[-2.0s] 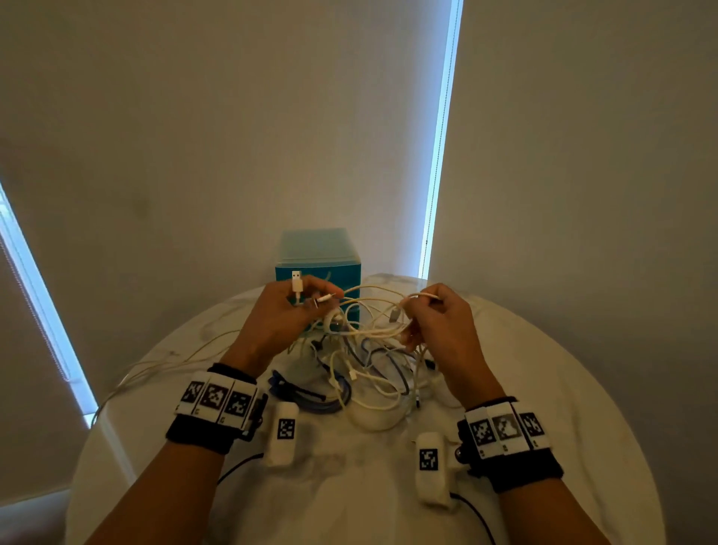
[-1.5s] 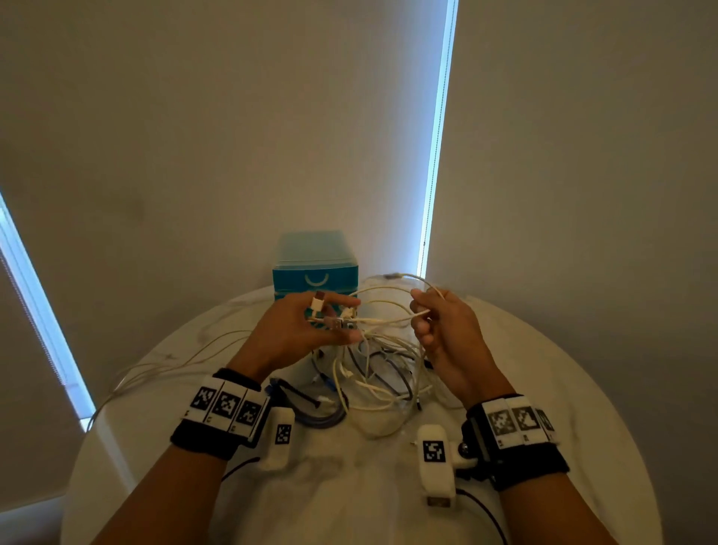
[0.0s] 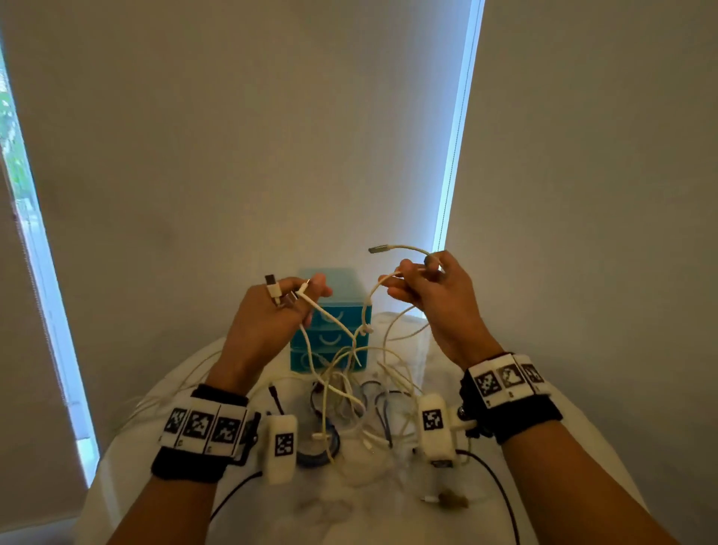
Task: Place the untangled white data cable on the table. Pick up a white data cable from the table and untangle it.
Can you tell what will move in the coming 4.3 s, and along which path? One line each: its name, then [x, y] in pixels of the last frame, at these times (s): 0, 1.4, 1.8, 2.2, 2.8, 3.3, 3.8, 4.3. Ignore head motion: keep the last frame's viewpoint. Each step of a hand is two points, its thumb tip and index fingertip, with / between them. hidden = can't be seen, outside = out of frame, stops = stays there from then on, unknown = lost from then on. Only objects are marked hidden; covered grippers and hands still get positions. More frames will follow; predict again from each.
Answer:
bunch of white data cables: [278, 296] [353, 304] [342, 283] [359, 337] [328, 245] [292, 239] [178, 245] [226, 334]
white USB data cable: [387, 287] [444, 251] [483, 221] [492, 238] [433, 278] [364, 267] [321, 262] [292, 315]
tangle of white and dark cables: [353, 388] [402, 450] stops
left hand: [315, 274]/[327, 293] [385, 304]/[377, 321] [381, 276]/[379, 300] [384, 360]/[350, 361] [377, 224]/[381, 270] [343, 239]/[349, 256] [190, 245]/[206, 274] [259, 339]/[241, 353]
right hand: [410, 261]/[427, 270] [472, 203]/[473, 206] [509, 161]/[556, 138] [519, 195]/[539, 165] [443, 222]/[460, 224] [389, 210]/[382, 248] [391, 214]/[362, 244] [348, 260]/[324, 272]

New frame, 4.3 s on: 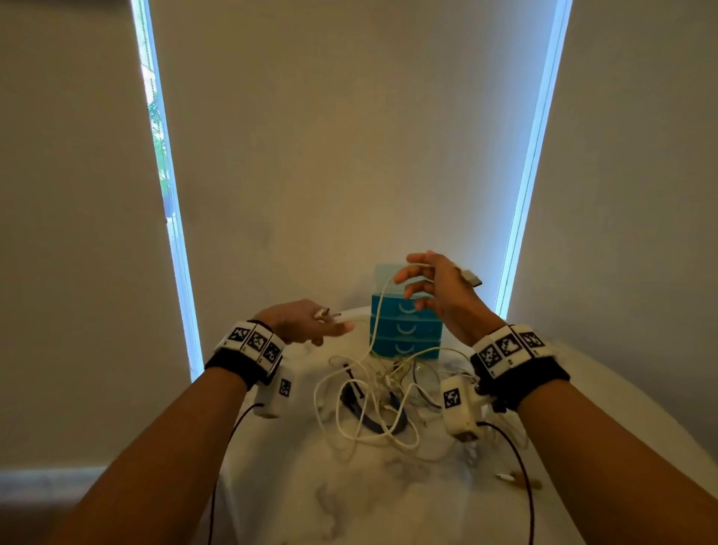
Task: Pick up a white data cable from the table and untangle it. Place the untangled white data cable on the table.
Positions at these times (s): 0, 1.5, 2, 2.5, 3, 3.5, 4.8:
bunch of white data cables: [323, 315] [358, 333] [334, 306] [253, 306] [215, 303] [366, 296] [486, 361]
white USB data cable: [379, 301] [406, 312] [428, 282] [429, 294] [345, 294] hidden hidden
left hand: [350, 320]/[334, 332] [370, 334]/[343, 346] [341, 304]/[325, 325] [263, 308]/[263, 321] [224, 302]/[228, 313] [385, 269]/[384, 291] [479, 345]/[476, 372]
right hand: [430, 254]/[407, 265] [434, 248]/[424, 266] [477, 224]/[468, 254] [598, 220]/[558, 237] [381, 268]/[366, 281] [348, 323]/[345, 341] [495, 339]/[484, 354]

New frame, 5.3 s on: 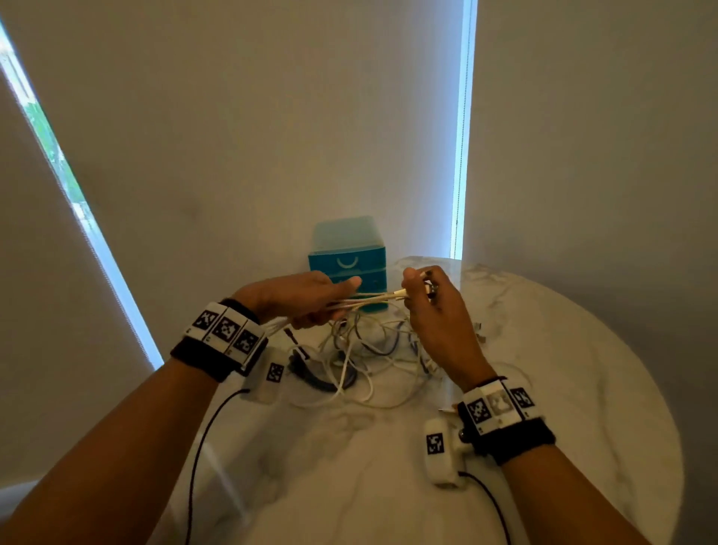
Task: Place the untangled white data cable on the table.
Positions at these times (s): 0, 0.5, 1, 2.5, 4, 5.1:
bunch of white data cables: [368, 299] [350, 318] [352, 295] [358, 270] [305, 282] [335, 283]
thin white data cable: hidden hidden hidden [392, 294] [352, 295] [365, 303]
left hand: [363, 275]/[338, 316] [342, 348]/[331, 360] [284, 297]/[264, 321] [341, 237]/[372, 277] [317, 261]/[334, 253] [359, 282]/[367, 300]
right hand: [414, 270]/[410, 289] [406, 280]/[403, 300] [447, 270]/[436, 286] [426, 279]/[422, 283] [383, 315]/[386, 305] [379, 318]/[386, 311]

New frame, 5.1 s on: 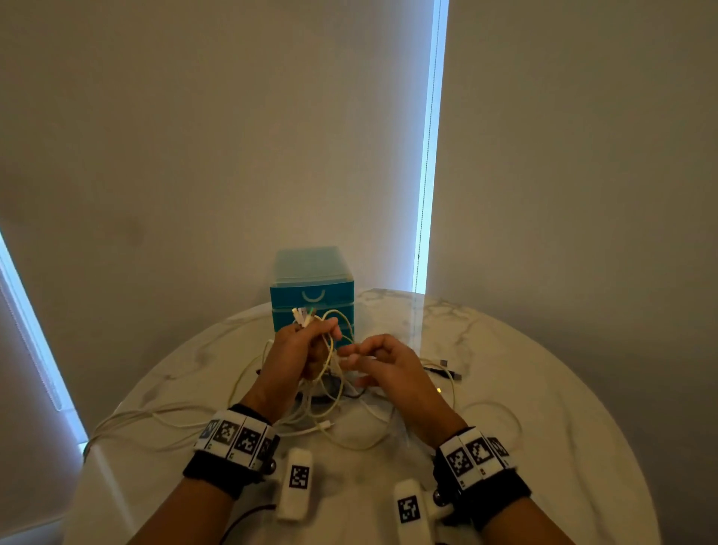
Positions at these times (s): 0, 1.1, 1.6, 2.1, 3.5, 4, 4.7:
bunch of white data cables: [303, 320] [307, 324] [300, 323] [308, 329] [287, 324] [297, 326] [289, 325]
thin white data cable: [334, 343] [346, 378] [336, 369] [347, 365] [378, 312] [389, 311] [363, 275]
left hand: [330, 319]/[337, 340] [332, 320]/[332, 344] [330, 312]/[346, 317] [341, 318]/[351, 336] [332, 317]/[334, 323] [344, 333]/[340, 324] [331, 317]/[333, 320]
right hand: [350, 359]/[357, 351] [377, 335]/[370, 326] [363, 356]/[356, 351] [396, 339]/[394, 320] [336, 361]/[336, 352] [382, 316]/[377, 323] [396, 305]/[389, 302]

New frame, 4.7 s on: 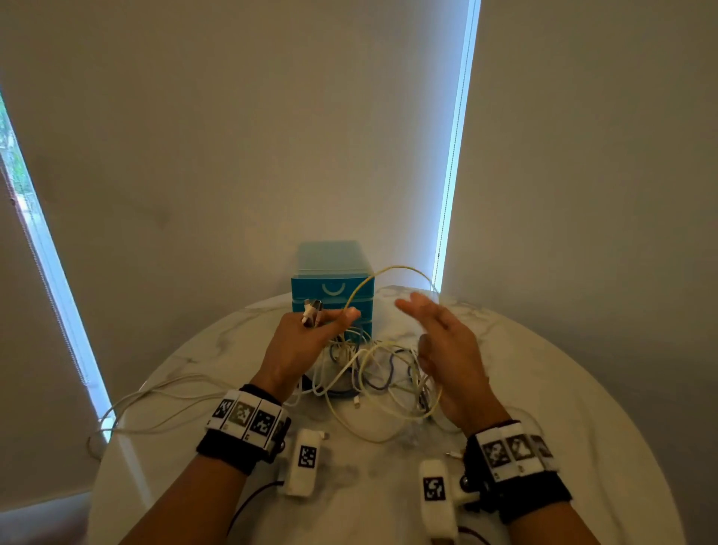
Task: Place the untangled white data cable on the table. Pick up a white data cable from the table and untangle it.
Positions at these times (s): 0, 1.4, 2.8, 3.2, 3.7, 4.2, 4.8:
bunch of white data cables: [311, 315] [191, 295] [318, 314] [336, 318] [345, 329] stops
left hand: [352, 309]/[354, 312] [183, 253]/[200, 294] [326, 296]/[333, 324] [348, 314]/[365, 310] [361, 331]/[373, 331] [336, 314]/[352, 319] [343, 318]/[354, 316]

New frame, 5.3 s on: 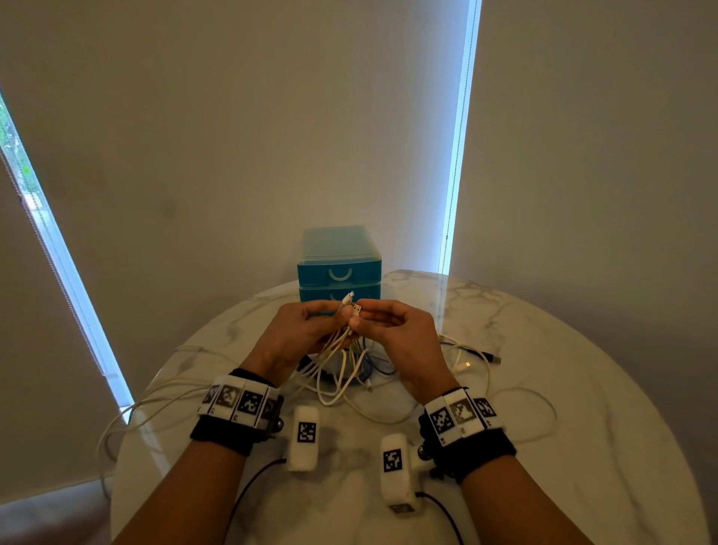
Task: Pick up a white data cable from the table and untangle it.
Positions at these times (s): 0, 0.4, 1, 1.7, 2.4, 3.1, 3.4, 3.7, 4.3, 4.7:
bunch of white data cables: [347, 320] [349, 320] [345, 316] [351, 314] [358, 326] [311, 270] [336, 300] [354, 299] [329, 274] [307, 280]
tangle of white and dark cables: [353, 374] [353, 374] [353, 374] [353, 374] [353, 374] [350, 365] [396, 331] [415, 326] [385, 330] [377, 333]
left hand: [350, 309]/[355, 309] [349, 310]/[362, 314] [341, 306]/[354, 312] [346, 301]/[355, 309] [368, 325]/[380, 308] [309, 264]/[328, 270] [361, 299]/[362, 306] [376, 293]/[387, 311] [363, 260]/[365, 265] [332, 259]/[332, 285]
right hand: [356, 319]/[363, 303] [357, 316]/[367, 306] [353, 315]/[362, 299] [364, 308]/[370, 299] [367, 302]/[366, 300] [355, 331]/[355, 320] [416, 296]/[422, 282] [449, 273]/[459, 266] [385, 324]/[399, 300] [396, 310]/[398, 314]

